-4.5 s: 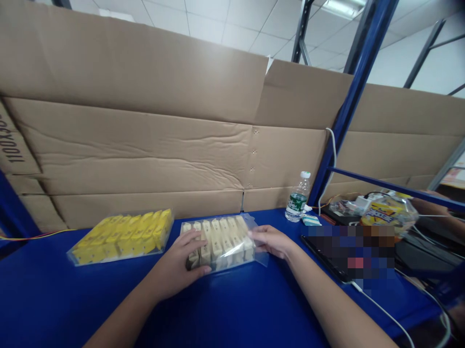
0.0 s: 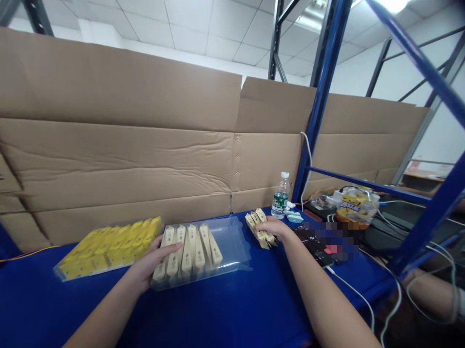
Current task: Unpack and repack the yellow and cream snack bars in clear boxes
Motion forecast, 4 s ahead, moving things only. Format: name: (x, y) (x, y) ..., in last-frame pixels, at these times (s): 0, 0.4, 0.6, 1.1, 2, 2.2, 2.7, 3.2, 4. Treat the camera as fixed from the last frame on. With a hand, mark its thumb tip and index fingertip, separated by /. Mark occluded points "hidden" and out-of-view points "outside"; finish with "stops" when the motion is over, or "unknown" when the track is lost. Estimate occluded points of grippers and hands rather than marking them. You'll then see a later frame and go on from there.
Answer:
clear plastic box with white label: (201, 252) (200, 252) (201, 252) (203, 251) (203, 251) (204, 249) (202, 251) (212, 254) (226, 263)
bunch of cream snack bars: (261, 228) (261, 228) (261, 228) (257, 214) stops
bunch of cream snack bars: (201, 248) (199, 248) (200, 248) (202, 249) (203, 248) (203, 247) (205, 251) (210, 254) (222, 260)
bunch of cream snack bars: (169, 253) (170, 252) (170, 252) (171, 253) (172, 252) (172, 252) (170, 253) (177, 256) (190, 265)
left hand: (184, 242)/(174, 232) (184, 242)/(175, 232) (186, 243)/(175, 232) (185, 243)/(176, 233) (185, 243)/(177, 233) (185, 243)/(177, 233) (184, 243)/(177, 233) (191, 245)/(182, 233) (200, 245)/(189, 233)
right hand: (252, 225)/(253, 225) (255, 220)/(258, 218) (253, 228)/(261, 215) (259, 221)/(263, 209) (259, 216)/(268, 200) (248, 220)/(249, 222) (231, 232)/(231, 240) (226, 244)/(223, 245) (214, 263)/(206, 248)

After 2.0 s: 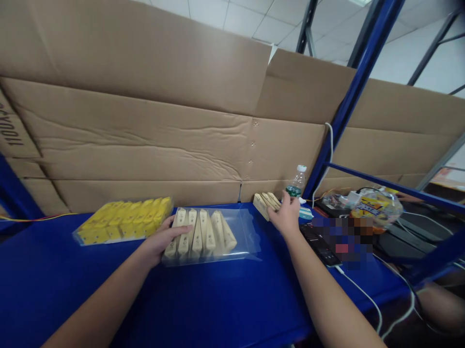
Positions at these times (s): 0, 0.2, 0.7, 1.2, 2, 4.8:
clear plastic box with white label: (211, 236) (212, 234) (210, 236) (219, 240) (234, 250) (176, 204)
bunch of cream snack bars: (211, 233) (211, 232) (213, 236) (217, 239) (232, 246) (262, 229)
bunch of cream snack bars: (180, 233) (180, 232) (179, 234) (186, 237) (198, 247) (149, 215)
left hand: (194, 226)/(186, 215) (194, 225)/(186, 215) (193, 226)/(185, 215) (201, 228)/(191, 215) (210, 229)/(198, 217) (165, 205)/(159, 195)
right hand: (269, 208)/(280, 193) (257, 211)/(258, 213) (240, 221)/(239, 228) (235, 232)/(231, 232) (224, 249)/(215, 233) (253, 228)/(254, 218)

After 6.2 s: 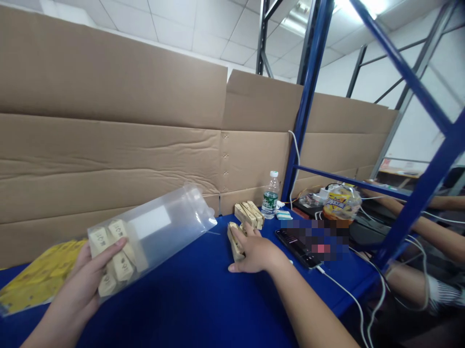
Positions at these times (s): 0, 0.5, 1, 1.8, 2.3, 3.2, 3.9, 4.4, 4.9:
bunch of cream snack bars: (242, 240) (230, 226) (232, 226) (232, 225) (233, 223) (233, 221) (232, 221) (235, 220) (235, 219)
left hand: (135, 243)/(126, 231) (138, 247)/(126, 232) (134, 245)/(125, 230) (131, 241)/(126, 227) (126, 239)/(126, 226) (129, 240)/(126, 225) (126, 240)/(123, 228) (129, 240)/(126, 229) (131, 241)/(126, 228)
right hand: (233, 277)/(233, 226) (228, 244)/(231, 218) (241, 241)/(245, 212) (203, 271)/(199, 247) (208, 245)/(210, 223) (233, 245)/(236, 243) (199, 250)/(200, 231) (204, 228)/(205, 218) (205, 222)/(207, 217)

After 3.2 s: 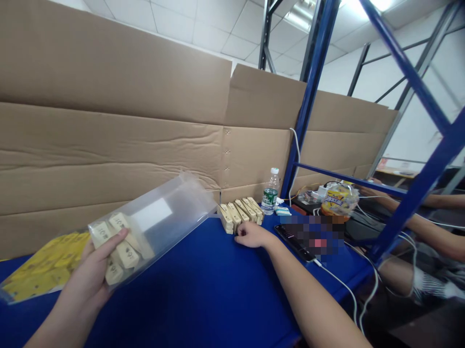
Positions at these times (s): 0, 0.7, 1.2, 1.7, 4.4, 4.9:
clear plastic box with white label: (153, 225) (149, 223) (149, 224) (152, 225) hidden (226, 280)
bunch of cream snack bars: (116, 247) (112, 247) (113, 247) (115, 247) (181, 275) (184, 276)
right hand: (233, 240)/(236, 238) (200, 244)/(200, 226) (205, 223)/(205, 213) (205, 217)/(207, 213) (181, 287)/(176, 262) (173, 292)/(175, 253)

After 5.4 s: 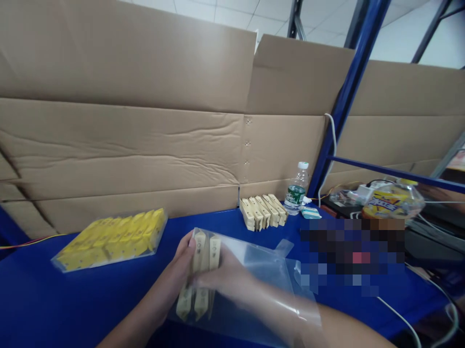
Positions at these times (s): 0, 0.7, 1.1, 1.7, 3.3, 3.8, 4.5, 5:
clear plastic box with white label: (245, 285) (249, 284) (249, 285) (251, 282) hidden outside stops
bunch of cream snack bars: (199, 276) (202, 272) (205, 271) (208, 268) hidden (234, 234) (233, 214) (237, 214)

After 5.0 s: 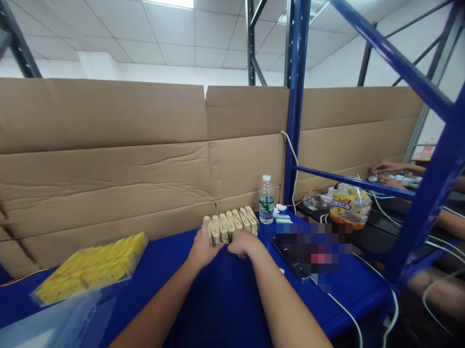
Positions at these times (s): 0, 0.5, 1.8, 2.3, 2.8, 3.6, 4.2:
clear plastic box with white label: (62, 329) (62, 329) hidden hidden outside outside outside
clear box of yellow snack bars: (92, 269) (92, 269) (89, 271) (95, 276) (158, 337) (164, 328) (164, 326)
right hand: (227, 251)/(232, 253) (220, 262)/(223, 258) (129, 255)/(137, 254) (138, 269)/(144, 271) (217, 321)/(223, 332) (222, 283)/(220, 286) (230, 284)/(229, 286)

